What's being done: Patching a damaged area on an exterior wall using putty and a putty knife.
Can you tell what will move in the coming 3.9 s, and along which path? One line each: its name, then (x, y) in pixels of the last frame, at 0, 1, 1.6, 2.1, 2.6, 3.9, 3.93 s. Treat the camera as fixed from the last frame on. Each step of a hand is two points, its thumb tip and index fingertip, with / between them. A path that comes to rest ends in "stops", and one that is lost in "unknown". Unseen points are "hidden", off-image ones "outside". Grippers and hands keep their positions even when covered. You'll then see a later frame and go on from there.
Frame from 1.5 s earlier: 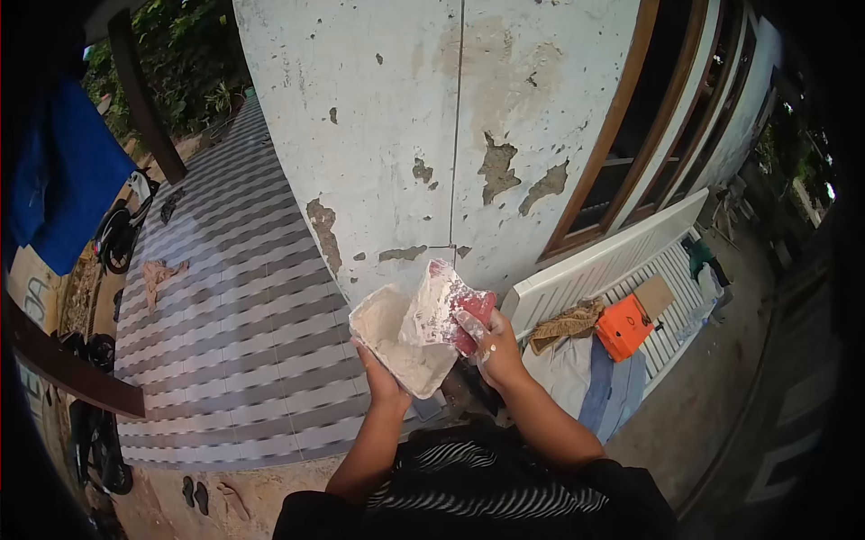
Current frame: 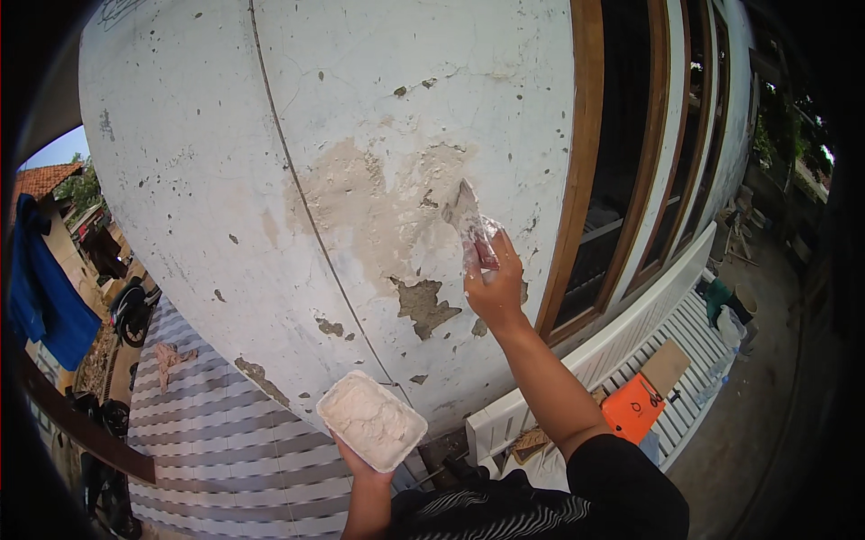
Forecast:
red-handled putty knife: (473, 229) (407, 243) (416, 226) (420, 273) (422, 225) (428, 257) (436, 250)
plastic tub of putty: (372, 421) (365, 412) (364, 410) (361, 405) (350, 412) stops
left hand: (331, 416)/(353, 390) (325, 406)/(350, 381) (324, 401)/(350, 380) (323, 397)/(348, 375) (311, 406)/(335, 383) stops
right hand: (466, 252)/(470, 233) (431, 276)/(425, 254) (435, 254)/(434, 232) (447, 301)/(439, 279) (443, 262)/(435, 230) (435, 279)/(435, 261) (439, 269)/(439, 254)

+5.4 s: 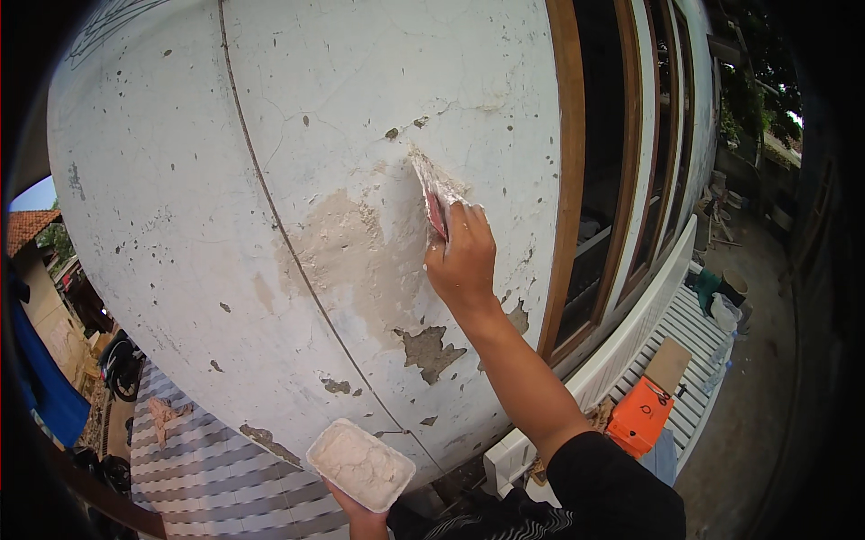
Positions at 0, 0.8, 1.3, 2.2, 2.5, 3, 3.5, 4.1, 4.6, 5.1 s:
red-handled putty knife: (437, 192) (445, 188) (450, 228) (466, 196) (414, 280) (460, 192) (472, 215) (427, 324) (410, 320) (464, 175)
left hand: (321, 463)/(340, 438) (320, 464)/(341, 438) (330, 457)/(350, 432) (334, 456)/(356, 430) (332, 451)/(355, 426) (330, 461)/(351, 435) (334, 459)/(355, 434) (329, 464)/(349, 438) (322, 465)/(343, 438) (317, 469)/(336, 442)
right hand: (446, 236)/(444, 210) (459, 236)/(458, 213) (472, 268)/(464, 242) (476, 242)/(473, 216) (436, 314)/(431, 295) (475, 237)/(473, 212) (480, 258)/(478, 235) (451, 348)/(443, 328) (437, 345)/(430, 328) (476, 170)/(481, 154)

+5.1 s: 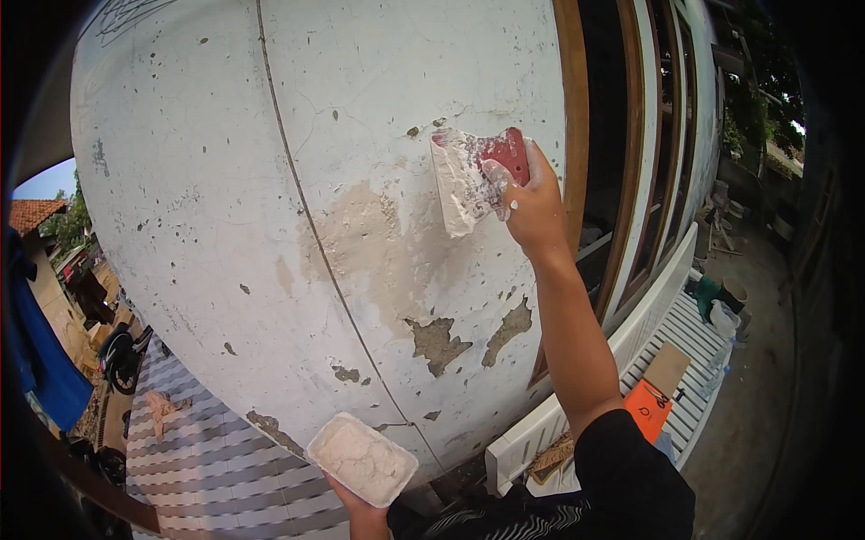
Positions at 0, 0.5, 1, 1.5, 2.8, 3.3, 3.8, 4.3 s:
red-handled putty knife: (476, 173) (476, 163) (475, 154) (463, 157) (446, 177) (450, 176) (435, 180) (395, 165)
right hand: (488, 169)/(492, 154) (484, 159)/(487, 143) (484, 150)/(491, 131) (479, 150)/(487, 129) (466, 172)/(466, 152) (464, 168)/(466, 153) (449, 176)/(451, 162) (422, 162)/(425, 147)

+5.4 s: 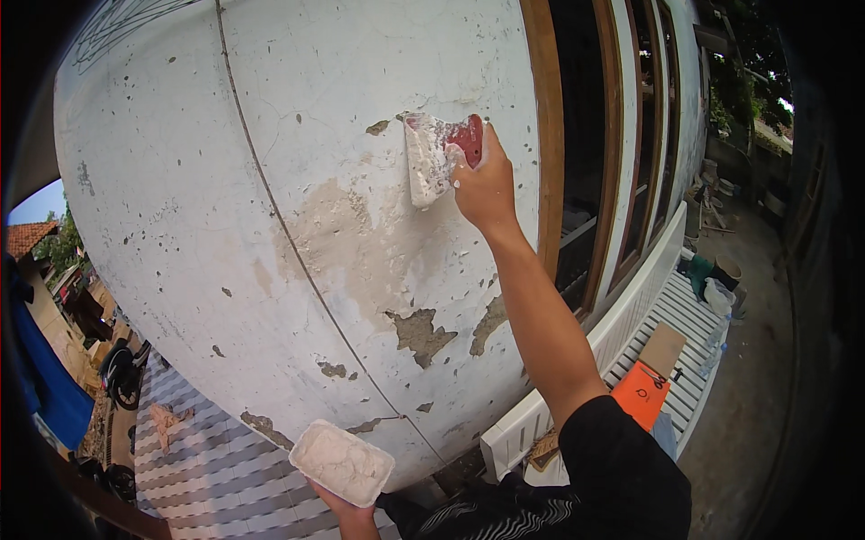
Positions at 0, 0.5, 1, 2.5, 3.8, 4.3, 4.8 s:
red-handled putty knife: (441, 153) (431, 154) (461, 161) (445, 345) (439, 335) (399, 348) (418, 342)
right hand: (458, 147)/(468, 133) (452, 148)/(455, 133) (471, 164)/(475, 150) (453, 355)/(453, 339) (446, 341)/(449, 325) (406, 384)/(399, 365) (426, 376)/(415, 354)

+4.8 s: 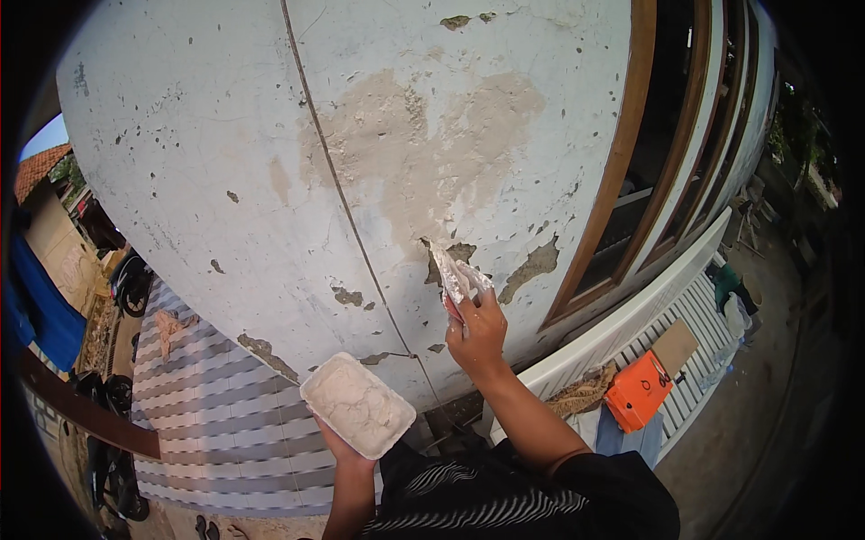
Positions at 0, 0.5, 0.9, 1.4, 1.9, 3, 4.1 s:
red-handled putty knife: (451, 279) (467, 334) (456, 353) (425, 368) (417, 379) (371, 380) (392, 386)
plastic tub of putty: (357, 405) (371, 399) (370, 387) hidden hidden hidden hidden
left hand: (315, 401)/(338, 375) (319, 394)/(354, 365) (313, 395)/(343, 353) unknown
right hand: (452, 320)/(445, 293) (474, 347)/(471, 331) (477, 349)/(474, 327) (443, 356)/(436, 333) (423, 364)/(410, 346) (415, 398)/(383, 392) (398, 366)/(385, 350)

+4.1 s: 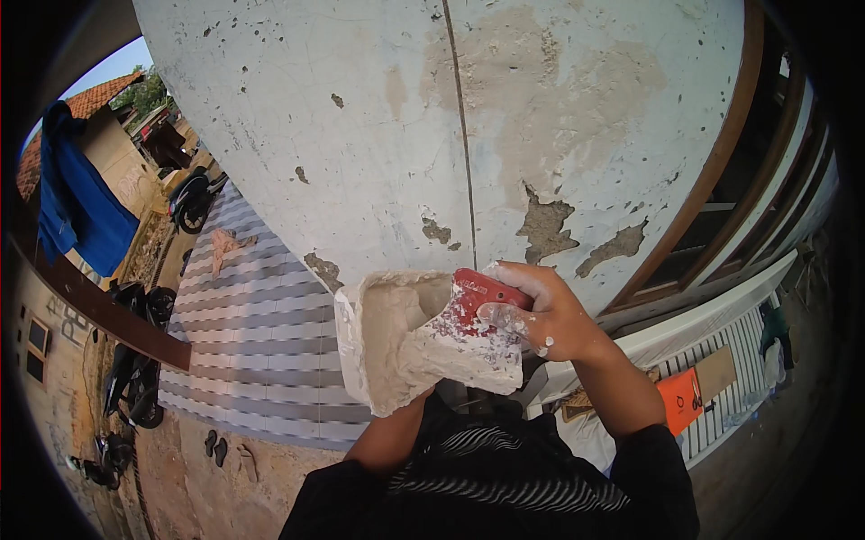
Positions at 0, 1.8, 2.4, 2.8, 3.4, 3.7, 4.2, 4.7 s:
red-handled putty knife: (470, 332) (554, 275) (657, 57) (630, 34) (644, 41) (622, 35) (632, 29) (638, 28)
right hand: (483, 311)/(472, 292) (572, 278)/(544, 239) (669, 85)/(674, 70) (634, 60)/(641, 34) (652, 75)/(659, 44) (620, 61)/(628, 38) (635, 63)/(639, 35) (637, 70)/(640, 39)

